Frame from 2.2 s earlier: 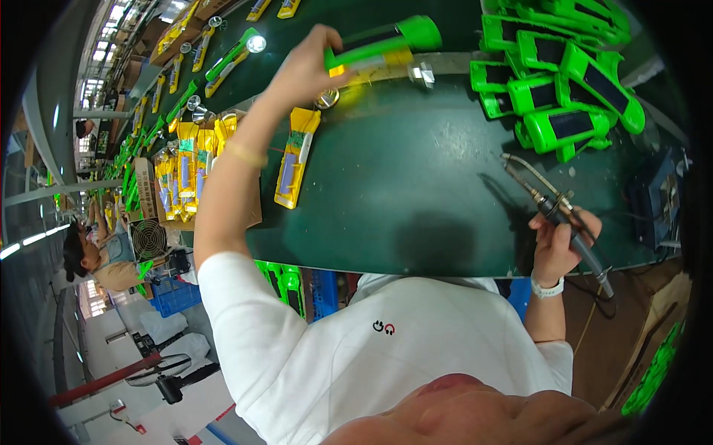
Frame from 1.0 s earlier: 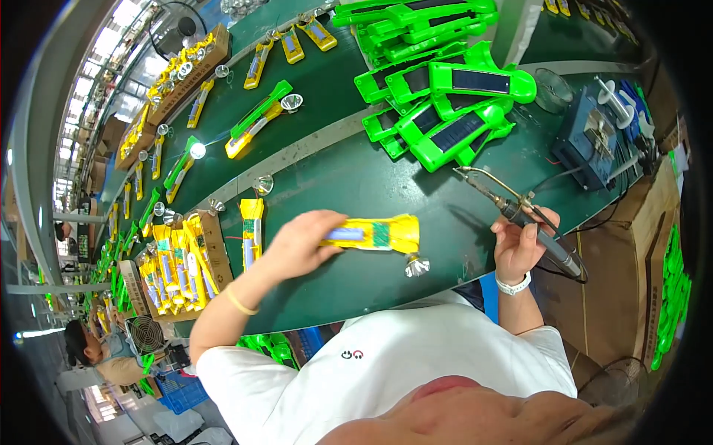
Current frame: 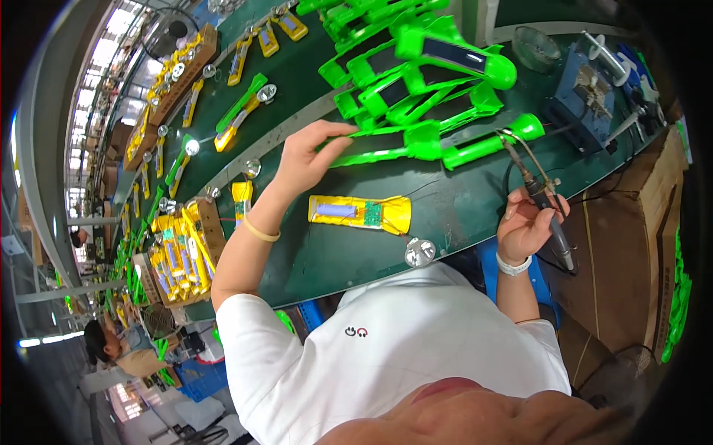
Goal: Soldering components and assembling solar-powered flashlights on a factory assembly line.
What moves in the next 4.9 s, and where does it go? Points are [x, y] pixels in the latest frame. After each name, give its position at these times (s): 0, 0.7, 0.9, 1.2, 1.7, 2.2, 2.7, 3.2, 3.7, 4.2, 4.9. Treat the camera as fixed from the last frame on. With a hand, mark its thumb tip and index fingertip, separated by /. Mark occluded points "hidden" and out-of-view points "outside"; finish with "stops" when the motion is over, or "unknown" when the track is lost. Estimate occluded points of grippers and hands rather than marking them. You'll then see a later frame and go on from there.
soldering iron: [541, 198] [527, 184] [491, 179] [428, 181] [417, 200] [418, 192] [428, 189] [427, 199] [419, 203] [432, 192] [415, 200]
yellow flashlight half with battery and reflector: [360, 214] [358, 214] [336, 207] [330, 207] [336, 207] [336, 208] [328, 208] [333, 208] stops
green flashlight cover with solar panel: [390, 148] [367, 182] [342, 176] stops
left hand: [347, 145]/[353, 134] [343, 231]/[338, 188] [326, 225]/[320, 196] [342, 220]/[339, 211] [337, 216]/[334, 209] [336, 215]/[332, 209] [310, 226]/[294, 210] [329, 220]/[334, 210] [328, 224]/[339, 214] stops
right hand: [554, 214]/[550, 191] [545, 198]/[539, 179] [504, 186]/[507, 168] [426, 179]/[442, 164] [409, 202]/[424, 186] [414, 191]/[429, 176] [423, 186]/[438, 174] [422, 198]/[438, 185] [410, 205]/[424, 190] [429, 191]/[441, 176] [408, 204]/[421, 186]

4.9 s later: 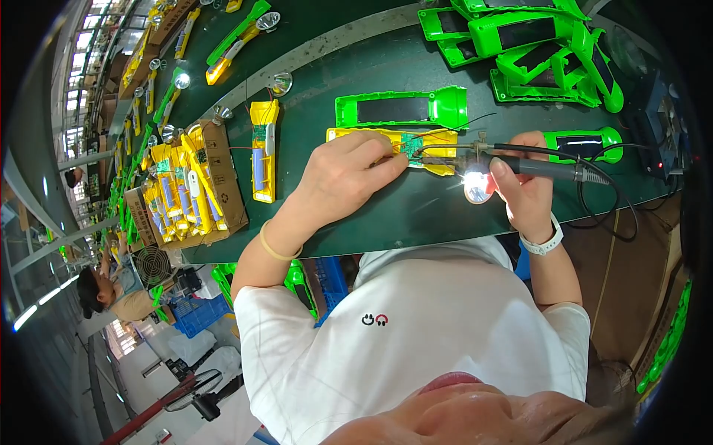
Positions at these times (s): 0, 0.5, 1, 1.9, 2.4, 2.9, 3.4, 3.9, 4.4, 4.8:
soldering iron: [499, 164] [545, 164] [568, 157] [537, 154] [516, 144] [539, 144] [512, 129] [515, 135] [459, 136] [445, 133]
yellow flashlight half with battery and reflector: [397, 149] [396, 148] [388, 164] stops
green flashlight cover with solar panel: [401, 109] [401, 109] [401, 109] [409, 132] [410, 131] [411, 131] [408, 134] [404, 133] [392, 129] [393, 130]
left hand: [381, 168]/[401, 161] [383, 169]/[401, 162] [438, 122]/[432, 113] [417, 142]/[419, 137] [419, 144]/[419, 140] [416, 143]/[416, 139] [419, 150]/[418, 144] [364, 141]/[360, 129] [356, 128]/[358, 122] [357, 131]/[361, 125]
right hand: [492, 167]/[507, 149] [557, 165]/[561, 151] [589, 168]/[582, 152] [536, 150]/[550, 140] [510, 144]/[528, 130] [535, 142]/[548, 130] [502, 127]/[513, 113] [513, 139]/[532, 124] [444, 140]/[463, 123] [433, 138]/[451, 121]

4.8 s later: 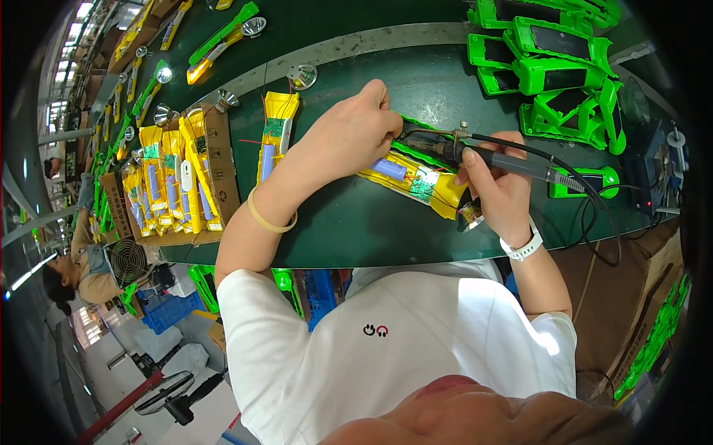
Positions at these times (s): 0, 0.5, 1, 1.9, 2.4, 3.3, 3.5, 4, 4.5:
soldering iron: [477, 157] [590, 225] [581, 217] [565, 218] [626, 252] [551, 212] [555, 213] [531, 152] [576, 185]
yellow flashlight half with battery and reflector: [408, 177] [408, 177] [408, 177] [338, 4] [298, 14] stops
green flashlight cover with solar panel: [423, 145] [443, 153] [443, 151] outside outside stops
green flashlight cover with solar panel: [583, 182] [583, 182] [583, 182] [583, 182] [583, 182] [583, 182] [583, 182] [434, 147] [401, 111]
yellow flashlight half with battery and reflector: [275, 137] [275, 137] [275, 137] [275, 137] [275, 137] [265, 147] [270, 144] [435, 189] [421, 156]
left hand: [384, 140]/[389, 134] [380, 139]/[386, 132] [384, 135]/[388, 129] [327, 21]/outside [524, 202]/[546, 177] [285, 160]/[232, 138] [283, 169]/[232, 144] [400, 201]/[414, 165] [389, 175]/[397, 138]
right hand: [465, 160]/[483, 146] [595, 252]/[599, 220] [580, 245]/[589, 207] [571, 256]/[576, 217] [621, 295]/[629, 260] [565, 246]/[567, 203] [564, 244]/[562, 208] [545, 158]/[536, 140] [594, 217]/[588, 184]

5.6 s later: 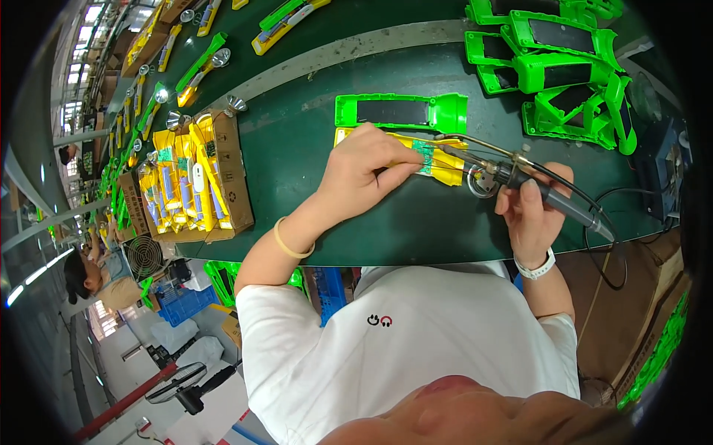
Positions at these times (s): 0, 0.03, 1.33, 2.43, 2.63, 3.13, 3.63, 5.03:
soldering iron: [524, 182] [522, 182] [517, 188] [505, 191] [500, 188] [565, 194] [569, 188] [534, 134]
green flashlight cover with solar panel: [401, 112] [401, 112] [401, 112] [401, 112] [401, 112] [401, 112] [401, 112] [405, 130]
left hand: [408, 172]/[411, 163] [409, 171]/[411, 164] [403, 165]/[401, 152] [389, 174]/[410, 159] [391, 175]/[408, 159] [406, 172]/[421, 157] [439, 145]/[442, 138] [411, 144]/[418, 137]
right hand: [527, 182]/[540, 172] [525, 184]/[538, 174] [516, 188]/[529, 177] [503, 193]/[521, 182] [499, 186]/[516, 179] [575, 200]/[578, 187] [578, 194]/[582, 183] [530, 138]/[541, 123]

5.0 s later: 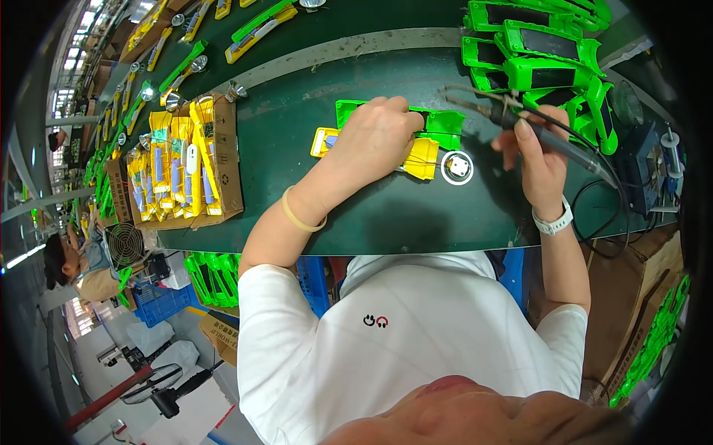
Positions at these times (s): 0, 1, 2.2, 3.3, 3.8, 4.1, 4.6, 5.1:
soldering iron: [521, 125] [525, 153] [596, 180] [538, 119] [536, 178] [520, 166] stops
green flashlight cover with solar panel: [401, 121] [433, 137] [427, 140] [416, 160] [348, 9] outside stops
yellow flashlight half with battery and reflector: [375, 150] [375, 150] [375, 150] [392, 169] [347, 24] [324, 10] stops
green flashlight cover with solar panel: [552, 128] [552, 128] [552, 128] [476, 144] [474, 133] [447, 136] [446, 136] [444, 166]
yellow flashlight half with battery and reflector: hidden hidden hidden outside outside outside outside [433, 210]
left hand: [406, 135]/[412, 128] [388, 145]/[390, 134] [374, 129]/[378, 123] [373, 157]/[381, 133] [332, 41]/[316, 18] outside outside [358, 95]/[340, 43]
right hand: [518, 127]/[528, 116] [522, 153]/[533, 144] [608, 198]/[608, 177] [546, 123]/[539, 98] [545, 203]/[545, 167] [530, 193]/[523, 164] [534, 177]/[521, 152] [536, 179]/[522, 151]

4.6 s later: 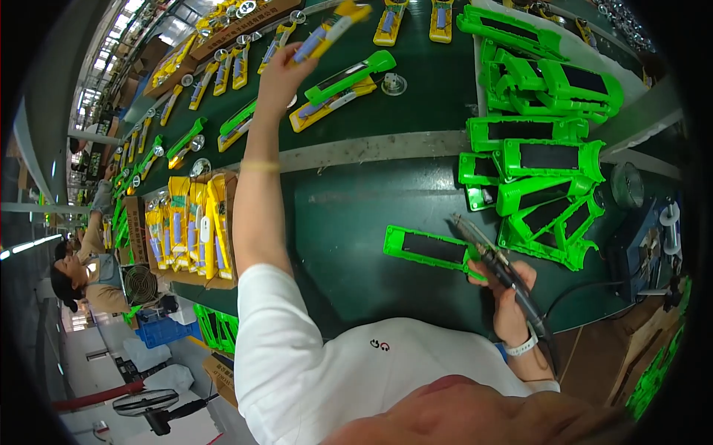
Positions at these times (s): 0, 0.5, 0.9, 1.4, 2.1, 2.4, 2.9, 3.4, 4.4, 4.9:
soldering iron: [501, 273] [502, 279] [516, 277] [532, 274] [535, 276] [533, 279] [482, 226] [509, 253] [481, 231] [498, 257]
green flashlight cover with solar panel: [349, 77] [349, 77] [350, 85] [396, 198] [392, 184] [392, 204] stops
yellow flashlight half with battery and reflector: [332, 103] [332, 103] [342, 100] [374, 229] [369, 233] stops
green flashlight cover with solar panel: [435, 249] [430, 278] [425, 285] stops
yellow flashlight half with battery and reflector: [325, 36] [413, 319] stops
left hand: [314, 65]/[301, 53] [355, 216]/[340, 163] [327, 118]/[321, 83] [353, 207]/[359, 182] [404, 206]/[402, 196] [398, 215]/[405, 208] [397, 215]/[402, 210] [397, 215]/[402, 209] [396, 212]/[400, 209] [391, 218]/[395, 213]
right hand: [508, 295]/[504, 265] [509, 297]/[503, 266] [531, 302]/[521, 271] [552, 302]/[540, 266] [554, 302]/[542, 270] [539, 294]/[543, 272] [467, 229]/[483, 217] [499, 259]/[519, 240] [468, 234]/[481, 222] [478, 259]/[498, 243]

